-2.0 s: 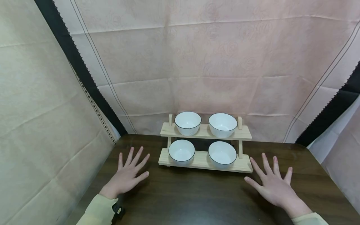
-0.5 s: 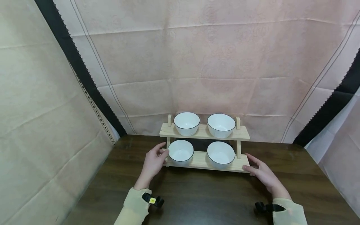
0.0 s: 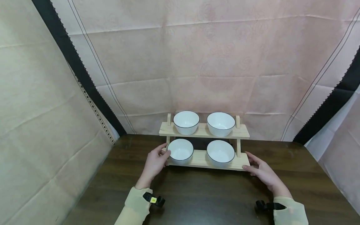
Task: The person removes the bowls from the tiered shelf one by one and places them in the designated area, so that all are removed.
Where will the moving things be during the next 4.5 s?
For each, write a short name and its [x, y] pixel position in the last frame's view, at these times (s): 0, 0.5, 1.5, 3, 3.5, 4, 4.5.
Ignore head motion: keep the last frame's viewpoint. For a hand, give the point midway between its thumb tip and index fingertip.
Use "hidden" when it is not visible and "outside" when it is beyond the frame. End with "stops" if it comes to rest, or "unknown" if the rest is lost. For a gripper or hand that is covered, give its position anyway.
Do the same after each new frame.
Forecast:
white bowl with dark rim: [181, 152] [181, 152] [181, 152] [180, 153] [182, 154] [192, 160] [204, 171]
left hand: [167, 147] [169, 147] [170, 148] [168, 149] [170, 150] [180, 155] [192, 163]

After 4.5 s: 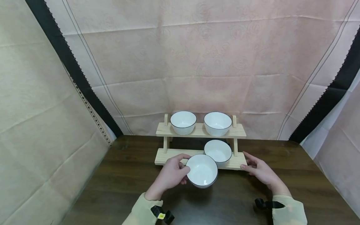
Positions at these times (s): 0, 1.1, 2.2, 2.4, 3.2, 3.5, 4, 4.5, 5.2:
white bowl with dark rim: [201, 171] [223, 186] [236, 187] [237, 186] [239, 187] stops
left hand: [189, 163] [210, 177] [222, 178] [223, 178] [226, 178] [226, 178] [227, 177] stops

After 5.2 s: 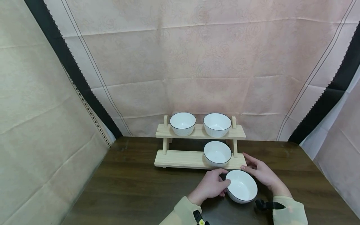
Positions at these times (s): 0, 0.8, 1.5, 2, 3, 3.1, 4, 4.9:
left hand: [229, 178] [225, 174] [220, 164] [214, 157] [202, 144] [201, 143] [205, 146] [207, 147]

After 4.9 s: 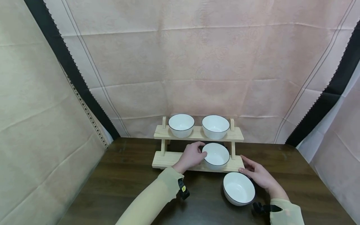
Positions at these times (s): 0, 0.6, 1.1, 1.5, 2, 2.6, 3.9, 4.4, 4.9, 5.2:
white bowl with dark rim: [215, 156] [215, 156] [215, 156] [215, 156] [216, 156] [215, 156] [215, 159] [215, 162] [213, 163] [212, 164]
left hand: [205, 149] [204, 149] [204, 149] [205, 149] [205, 149] [204, 149] [204, 151] [204, 153] [202, 155] [201, 156]

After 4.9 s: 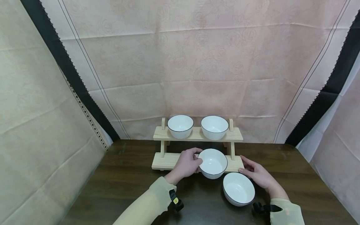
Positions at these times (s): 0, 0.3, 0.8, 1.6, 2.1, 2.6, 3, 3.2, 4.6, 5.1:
white bowl with dark rim: [213, 164] [211, 165] [210, 168] [206, 173] [205, 178] [205, 183] [207, 187] stops
left hand: [201, 155] [200, 157] [199, 160] [195, 164] [195, 169] [194, 174] [196, 177] stops

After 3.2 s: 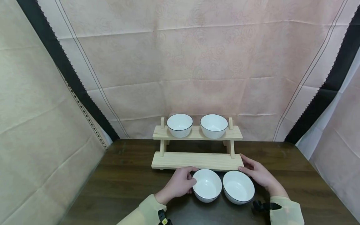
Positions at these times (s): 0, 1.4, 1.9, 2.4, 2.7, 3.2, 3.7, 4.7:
left hand: [196, 175] [196, 177] [197, 177] [197, 177] [195, 174] [188, 164] [176, 147] [163, 124]

